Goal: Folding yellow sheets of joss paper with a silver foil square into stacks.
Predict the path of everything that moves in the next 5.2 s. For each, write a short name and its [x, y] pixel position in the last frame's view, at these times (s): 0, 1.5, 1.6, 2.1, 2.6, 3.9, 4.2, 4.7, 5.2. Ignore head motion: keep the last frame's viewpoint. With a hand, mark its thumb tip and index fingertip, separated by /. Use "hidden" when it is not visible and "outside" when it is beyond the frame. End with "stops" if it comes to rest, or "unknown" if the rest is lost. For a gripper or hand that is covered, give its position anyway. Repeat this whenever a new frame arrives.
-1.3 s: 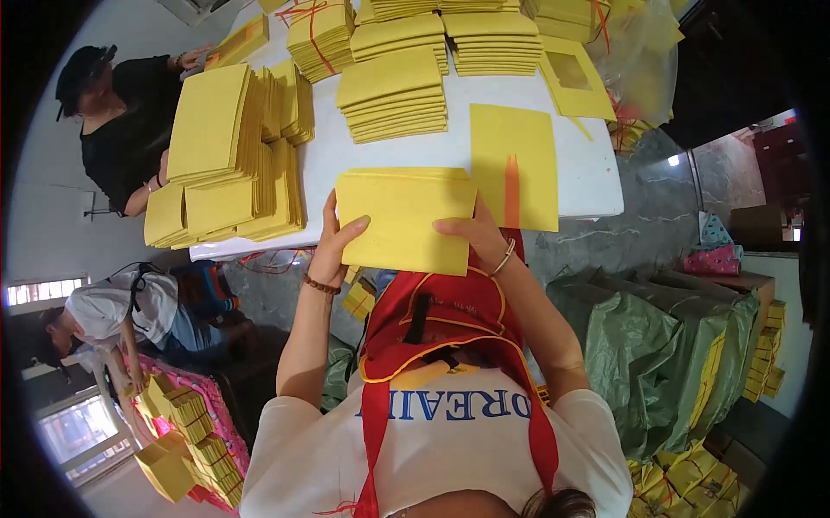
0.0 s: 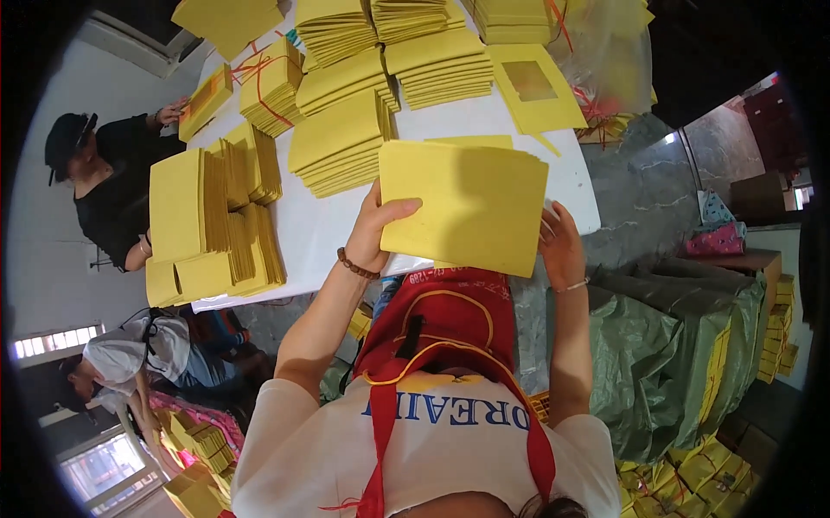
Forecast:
stack of folded yellow joss paper: [463, 207] [433, 160] [434, 160] [439, 119] [323, 73] [334, 72] [330, 65] stops
yellow sheets with orange stripe: [477, 140] [477, 140] [477, 140] [477, 140] [477, 140] [477, 140] [477, 140] [474, 200] [478, 201]
left hand: [411, 201]/[412, 175] [381, 136]/[398, 124] [384, 133]/[400, 122] [343, 136]/[392, 113] [281, 82]/[301, 77] [293, 64]/[276, 69] [391, 142]/[385, 115] [441, 191]/[425, 178] [453, 193]/[457, 176]
right hand: [563, 213]/[548, 202] [550, 165]/[511, 137] [527, 164]/[508, 138] [465, 164]/[495, 138] [379, 175]/[421, 125] [511, 186]/[513, 172] [554, 208]/[556, 196] [525, 202]/[528, 188] [528, 209]/[524, 197]

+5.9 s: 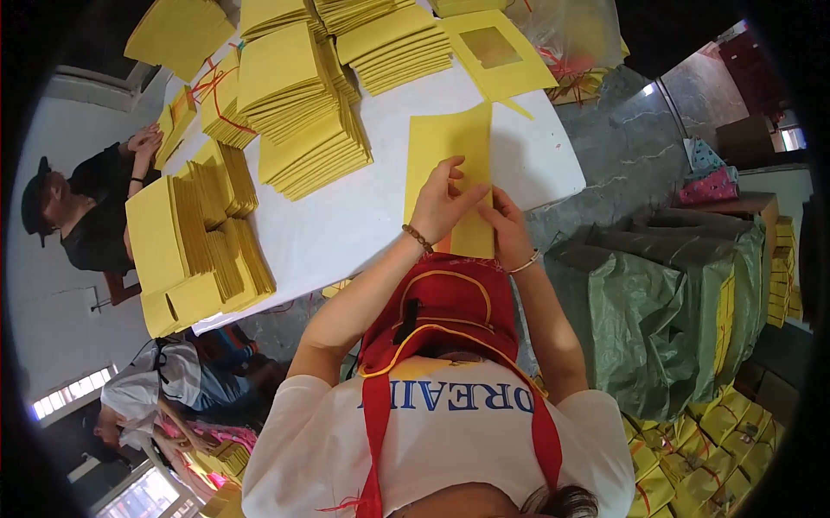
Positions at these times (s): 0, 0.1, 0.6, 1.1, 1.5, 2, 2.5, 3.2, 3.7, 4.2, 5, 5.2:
yellow sheets with orange stripe: [450, 175] [444, 175] [454, 183] [454, 182] [454, 184] [456, 184] [455, 183] [454, 183] [451, 183] [450, 183] [418, 182] [409, 183]
left hand: [480, 187]/[463, 164] [478, 188]/[458, 165] [451, 182]/[457, 184] [407, 171]/[418, 173] [403, 171]/[418, 172] [412, 177]/[426, 176] [419, 178]/[434, 178] [423, 182]/[436, 179] [395, 193]/[399, 178] [394, 200]/[389, 183] [391, 175]/[408, 164] [386, 179]/[399, 165]
right hand: [479, 203]/[477, 183] [466, 210]/[464, 189] [493, 197]/[483, 184] [497, 197]/[481, 187] [493, 200]/[480, 189] [501, 194]/[481, 187] [501, 194]/[482, 186] [501, 193]/[483, 187] [491, 197]/[480, 187] [481, 201]/[479, 178] [457, 202]/[448, 174] [469, 196]/[464, 172]

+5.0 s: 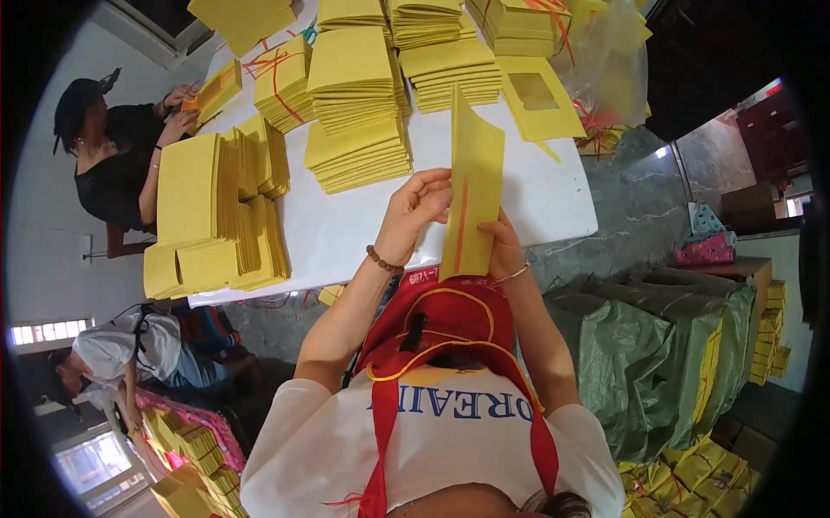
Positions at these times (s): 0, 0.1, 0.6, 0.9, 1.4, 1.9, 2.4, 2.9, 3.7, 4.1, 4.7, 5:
yellow sheets with orange stripe: [473, 192] [476, 188] [534, 202] [557, 195] [552, 192] [550, 202] stops
yellow sheets with silver foil square: [533, 92] [533, 92] [533, 92] [533, 92] [533, 92] [533, 92] [525, 87] [553, 106] [512, 180] [497, 208] [460, 231] [456, 236]
narrow yellow strip: [549, 152] [549, 152] [549, 152] [549, 152] [549, 152] [549, 152] [549, 152] [496, 204] [486, 314] [475, 334] stops
left hand: [437, 185]/[451, 180] [430, 188]/[441, 180] [497, 225]/[501, 204] [523, 215]/[525, 199] [500, 209]/[507, 188] [500, 213]/[507, 195] [502, 211]/[508, 194] [490, 196]/[491, 183] [477, 297]/[484, 275] [410, 214]/[430, 218] [436, 217]/[426, 192] [473, 245]/[462, 216]
right hand: [481, 225]/[476, 199] [493, 222]/[490, 199] [559, 219]/[561, 193] [576, 216]/[584, 188] [571, 215]/[576, 192] [568, 133]/[581, 129] [567, 115]/[572, 108] [592, 150]/[587, 126] [547, 219]/[545, 197] [508, 263]/[505, 233] [490, 255]/[488, 230] [471, 266]/[473, 237]

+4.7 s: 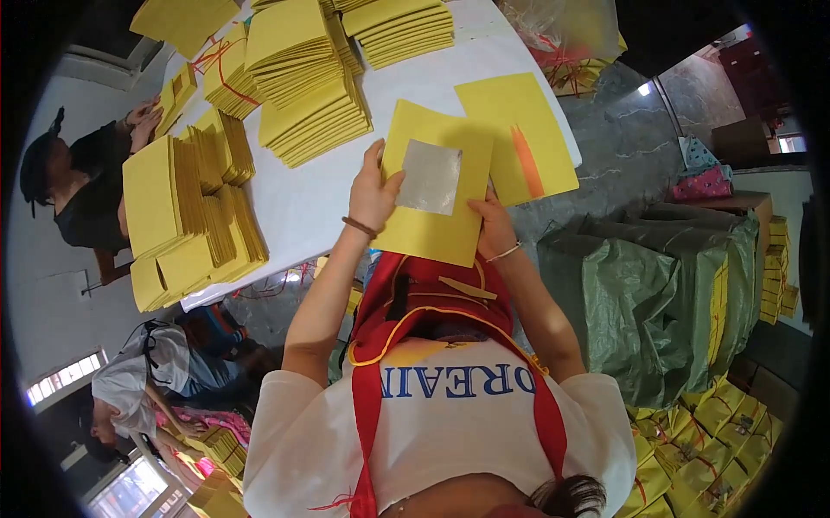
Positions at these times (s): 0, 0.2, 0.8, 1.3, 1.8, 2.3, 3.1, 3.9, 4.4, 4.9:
left hand: [406, 169]/[393, 144] [448, 192]/[435, 164] [434, 180]/[436, 167] [440, 174]/[441, 174] [446, 180]/[444, 171] [464, 196]/[448, 162] stops
right hand: [470, 202]/[466, 176] [451, 215]/[450, 185] [450, 203]/[453, 177] [461, 204]/[458, 183] [459, 201]/[476, 168] [456, 202]/[471, 171] [459, 202]/[473, 170] [467, 187]/[459, 186] stops

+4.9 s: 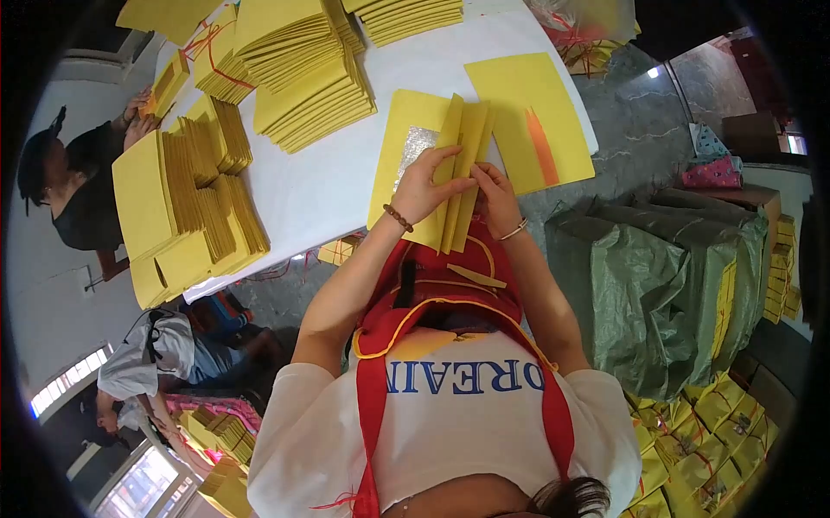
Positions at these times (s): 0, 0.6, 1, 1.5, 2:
left hand: [468, 183]/[456, 150] [451, 179]/[448, 154] [441, 176]/[436, 168] stops

